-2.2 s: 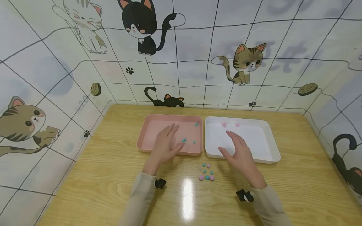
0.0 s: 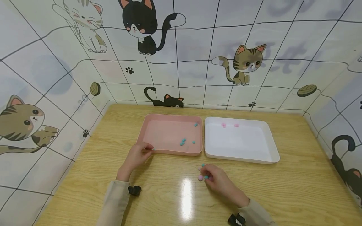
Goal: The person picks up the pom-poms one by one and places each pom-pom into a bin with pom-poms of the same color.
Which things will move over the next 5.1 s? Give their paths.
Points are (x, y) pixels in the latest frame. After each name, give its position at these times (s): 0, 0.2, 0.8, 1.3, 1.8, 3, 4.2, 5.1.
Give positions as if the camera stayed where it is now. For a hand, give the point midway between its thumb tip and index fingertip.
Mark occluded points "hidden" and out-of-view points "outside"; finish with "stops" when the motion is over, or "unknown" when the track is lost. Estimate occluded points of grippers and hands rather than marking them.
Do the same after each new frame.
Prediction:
large teal pom-pom: (206, 177) (206, 176) (208, 173) (205, 169) (198, 160) (177, 138) hidden (166, 146)
right hand: (206, 177) (207, 176) (208, 173) (205, 169) (198, 159) (178, 137) (171, 127) (173, 128)

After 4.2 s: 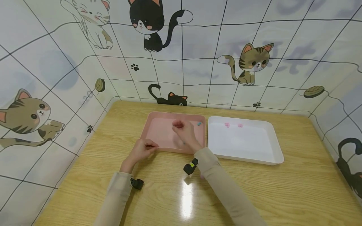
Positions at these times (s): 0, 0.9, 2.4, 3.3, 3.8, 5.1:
right hand: (175, 126) (177, 126) (206, 156) (215, 169) (214, 172) (212, 168)

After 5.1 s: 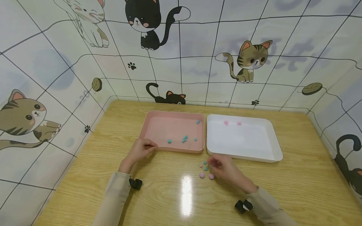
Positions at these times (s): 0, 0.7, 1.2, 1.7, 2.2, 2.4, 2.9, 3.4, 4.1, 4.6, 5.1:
small teal pom-pom: (210, 166) (198, 152) (190, 141) (183, 133) (179, 126) (179, 124) (177, 122) (177, 138) stops
right hand: (211, 166) (199, 151) (192, 140) (187, 132) (183, 125) (182, 122) (181, 120) (181, 120) (182, 122) (184, 127) (187, 136)

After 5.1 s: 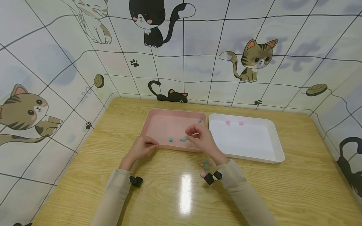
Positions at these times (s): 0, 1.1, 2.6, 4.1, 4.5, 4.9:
small teal pom-pom: (206, 168) (206, 168) hidden (206, 167) (205, 163) (202, 154)
right hand: (189, 135) (200, 151) (205, 168) (208, 170) (206, 165) (203, 154)

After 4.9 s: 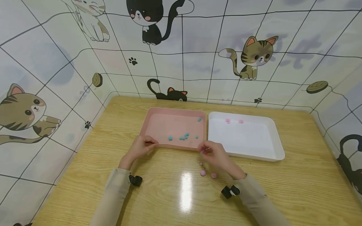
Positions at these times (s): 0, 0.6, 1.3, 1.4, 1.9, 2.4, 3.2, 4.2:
small teal pom-pom: (201, 153) (194, 138) (189, 130) (189, 129) (186, 125) (185, 122) (172, 141) (172, 141)
right hand: (203, 153) (196, 137) (191, 129) (190, 128) (188, 123) (187, 121) (189, 121) (198, 142)

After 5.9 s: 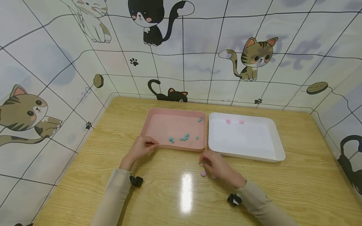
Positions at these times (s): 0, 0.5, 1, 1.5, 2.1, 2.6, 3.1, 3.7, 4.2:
small teal pom-pom: hidden hidden (205, 162) (205, 162) (203, 158) (198, 147) (190, 140) (181, 131) (180, 126)
right hand: (204, 164) (206, 165) (206, 164) (206, 165) (204, 159) (199, 148) (192, 139) (183, 129) (182, 124)

